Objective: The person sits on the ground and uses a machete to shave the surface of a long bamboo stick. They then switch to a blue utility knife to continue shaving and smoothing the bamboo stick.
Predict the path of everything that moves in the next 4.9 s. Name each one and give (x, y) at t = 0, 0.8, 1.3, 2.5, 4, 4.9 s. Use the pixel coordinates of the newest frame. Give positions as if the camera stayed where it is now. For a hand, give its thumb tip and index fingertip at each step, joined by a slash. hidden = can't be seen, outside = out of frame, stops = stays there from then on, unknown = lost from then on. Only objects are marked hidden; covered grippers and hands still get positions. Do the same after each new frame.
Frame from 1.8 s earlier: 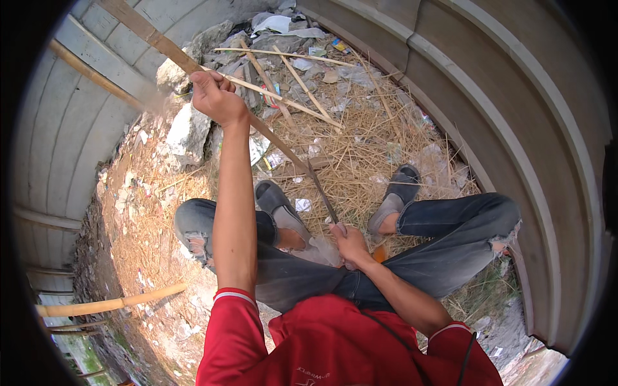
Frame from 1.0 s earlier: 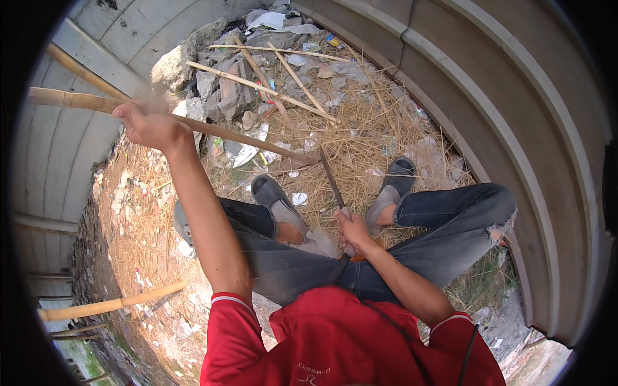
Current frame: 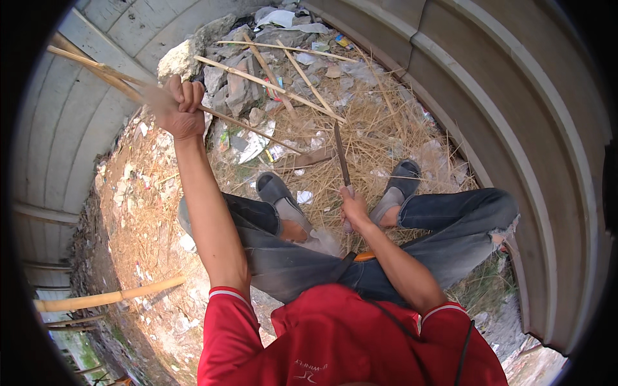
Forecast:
long flat bamboo strip: (201, 107) (175, 80) (176, 80) (190, 97) (232, 78) (241, 74)
machete: (344, 169) (315, 151) (329, 164) (325, 117) (367, 113) (329, 175)
left hand: (144, 90)/(177, 99) (177, 78)/(209, 81) (173, 77)/(206, 78) (165, 84)/(193, 86) (205, 60)/(232, 73) (214, 54)/(240, 73)
right hand: (341, 189)/(342, 201) (325, 177)/(333, 188) (332, 182)/(335, 197) (324, 141)/(324, 158) (334, 155)/(339, 165) (328, 202)/(332, 208)

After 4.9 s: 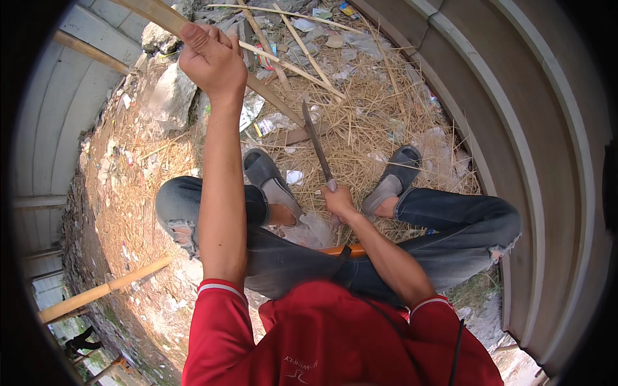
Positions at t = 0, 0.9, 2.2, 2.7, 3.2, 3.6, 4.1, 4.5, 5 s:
long flat bamboo strip: (217, 48) (198, 68) (200, 66) (181, 75) (192, 78) (202, 70) (202, 80) (218, 68) (225, 60)
machete: (322, 156) (346, 86) (316, 140) (341, 83) (321, 153) (342, 93) (390, 60) (357, 94) (344, 83)
left hand: (181, 25)/(217, 46) (167, 47)/(199, 66) (165, 50)/(201, 69) (155, 70)/(194, 73) (155, 69)/(193, 68) (164, 54)/(197, 61) (153, 70)/(194, 75) (168, 53)/(210, 55) (197, 56)/(235, 67)
right hand: (320, 186)/(324, 192) (315, 126)/(317, 133) (314, 177)/(317, 178) (324, 136)/(330, 142) (325, 189)/(328, 193) (321, 141)/(325, 148) (353, 108)/(358, 117) (342, 149)/(348, 158) (336, 137)/(342, 142)

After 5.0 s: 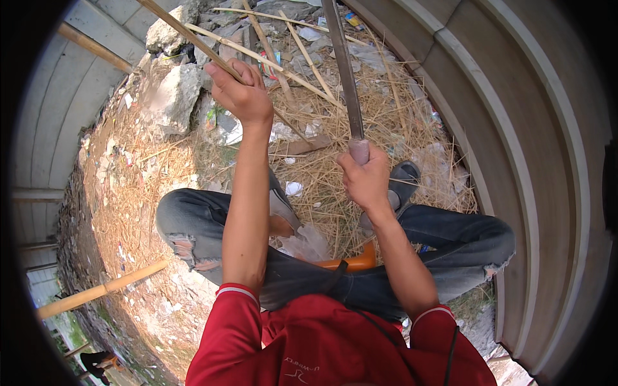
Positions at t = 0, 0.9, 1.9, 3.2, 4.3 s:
long flat bamboo strip: (232, 72) (226, 83) (219, 77) (212, 86) (206, 92)
machete: (351, 101) (358, 136) (313, 174) (368, 105) (403, 71)
left hand: (204, 67)/(242, 81) (200, 78)/(233, 82) (201, 99)/(237, 85) (198, 97)/(235, 96) (219, 75)/(234, 103)
right hand: (340, 156)/(346, 161) (334, 186)/(339, 190) (324, 196)/(327, 199) (320, 169)/(327, 177) (351, 138)/(360, 147)

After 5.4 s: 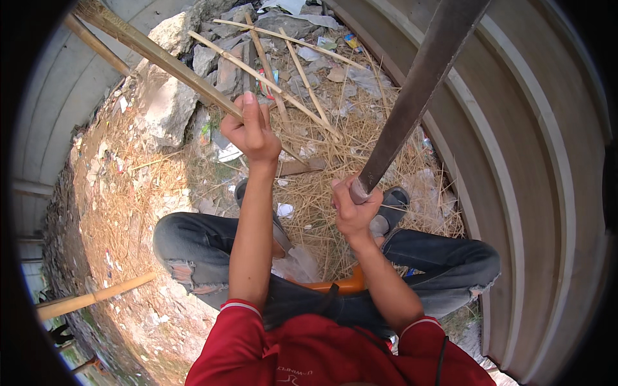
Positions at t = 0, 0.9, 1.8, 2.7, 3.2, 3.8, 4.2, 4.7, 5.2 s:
long flat bamboo strip: (224, 102) (232, 96) (243, 91) (199, 120) (183, 130) (155, 139) (165, 124) (157, 104) (161, 81)
machete: (404, 121) (327, 177) (327, 181) (337, 142) (333, 157) (318, 185) (344, 189) (330, 191) (442, 202)
left hand: (245, 94)/(255, 124) (255, 89)/(261, 119) (266, 81)/(265, 112) (210, 105)/(223, 127) (189, 113)/(204, 133) (170, 127)/(182, 142) (185, 117)/(200, 133) (93, 62)/(117, 31) (180, 96)/(201, 74)
right hand: (334, 184)/(338, 192) (329, 222)/(329, 226) (326, 213)/(328, 217) (317, 191)/(320, 194) (321, 202)/(322, 204) (316, 224)/(318, 225) (330, 217)/(327, 218) (321, 221)/(320, 222) (418, 213)/(416, 225)

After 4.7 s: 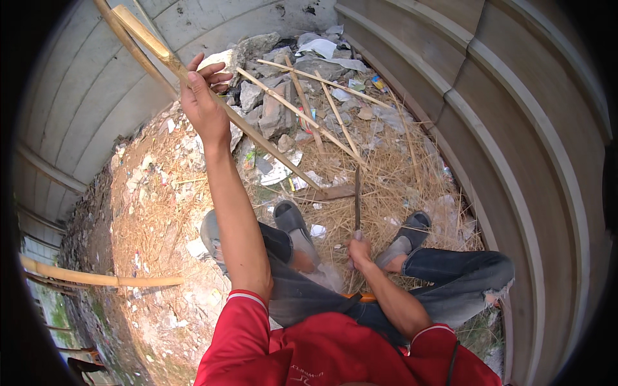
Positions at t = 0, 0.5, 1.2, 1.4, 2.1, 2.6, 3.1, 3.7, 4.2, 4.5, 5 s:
long flat bamboo strip: (232, 115) (232, 101) (213, 146) (203, 144) (360, 246) (357, 263) (357, 263) (357, 263) (357, 263) (357, 263) (371, 239)
machete: (357, 210) (430, 180) (473, 256) (459, 260) (449, 263) stops
blue utility knife: (435, 288) (435, 288) (435, 288) (435, 288) (438, 280) (438, 281) (439, 280) (441, 282) (435, 283) (447, 278) (479, 262)
left hand: (190, 73)/(203, 57) (247, 114)/(260, 101) (123, 166)/(147, 135) (110, 188)/(121, 171) (287, 266)/(296, 249) outside outside unknown
right hand: (349, 241)/(348, 243) (427, 212)/(427, 224) (469, 274)/(474, 275) (458, 286)/(468, 282) (429, 285)/(440, 284) (427, 285)/(441, 285) (425, 285)/(441, 286) (430, 284)/(437, 291) (425, 287)/(427, 291) (425, 289)/(428, 290) (478, 270)/(478, 262)

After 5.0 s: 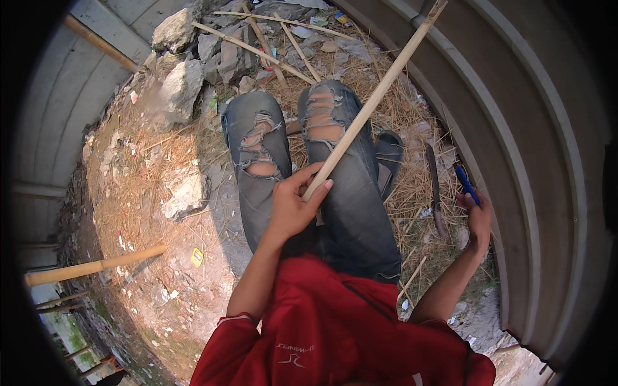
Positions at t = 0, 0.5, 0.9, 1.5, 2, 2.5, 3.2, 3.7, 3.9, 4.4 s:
long flat bamboo strip: (338, 152) (300, 76) (279, 41) (285, 48) (284, 50) (287, 62) (301, 70) (294, 73) (313, 85) (326, 97)
blue utility knife: (466, 183) (437, 34) outside (304, 34) (308, 54) (305, 74) (334, 32) (320, 61) (362, 24) (397, 13)
left hand: (327, 185)/(319, 163) (297, 81)/(309, 78) (282, 33)/(298, 36) (285, 62)/(291, 59) (288, 67)/(285, 61) (301, 82)/(286, 72) (299, 95)/(301, 87) (294, 95)/(300, 86) (309, 112)/(312, 98) (304, 142)/(312, 126)
right hand: (466, 195)/(465, 188) (444, 57)/(444, 44) outside (319, 46)/(318, 47) (304, 66)/(330, 77) (302, 84)/(328, 88) (328, 38)/(355, 56) (313, 67)/(341, 75) (354, 28)/(380, 47) (394, 17)/(413, 37)

